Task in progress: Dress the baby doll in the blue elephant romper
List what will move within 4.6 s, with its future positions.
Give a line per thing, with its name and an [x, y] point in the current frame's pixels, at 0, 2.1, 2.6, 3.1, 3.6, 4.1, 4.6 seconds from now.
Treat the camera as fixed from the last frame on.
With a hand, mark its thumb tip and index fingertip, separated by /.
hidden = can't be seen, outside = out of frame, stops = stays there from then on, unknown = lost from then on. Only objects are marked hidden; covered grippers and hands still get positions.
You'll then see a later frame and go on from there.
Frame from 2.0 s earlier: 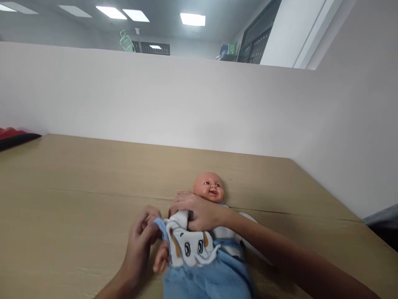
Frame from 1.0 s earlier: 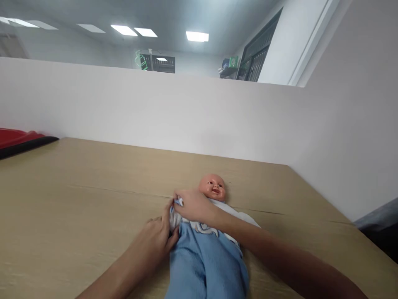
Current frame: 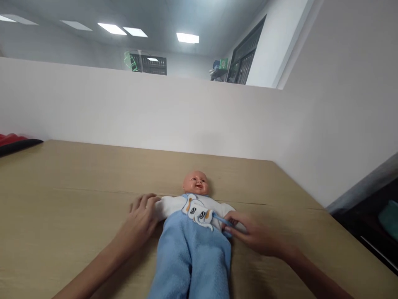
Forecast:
left hand: [153, 215]/[161, 204] [219, 209]/[216, 209] [219, 204]/[216, 204] [211, 196]/[210, 196] [210, 205]/[209, 198] [175, 221]/[172, 226] [178, 223]/[174, 227]
right hand: [226, 228]/[226, 231] [234, 216]/[229, 220] unknown

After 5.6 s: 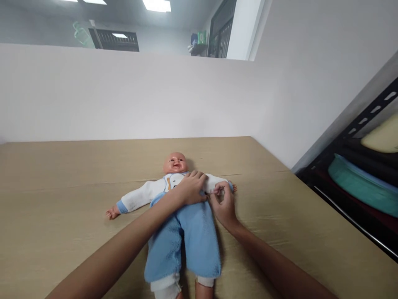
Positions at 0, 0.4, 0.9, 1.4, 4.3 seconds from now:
baby doll in white shirt: [179, 191] [178, 190] hidden hidden [147, 177]
blue elephant romper: [183, 224] [183, 224] [158, 221] [123, 217] [123, 220]
left hand: [207, 198]/[208, 182] [217, 183]/[215, 175] unknown
right hand: [213, 192]/[217, 192] [226, 185]/[231, 186] [197, 205]/[194, 198] [150, 218]/[155, 207] [178, 195]/[178, 189]

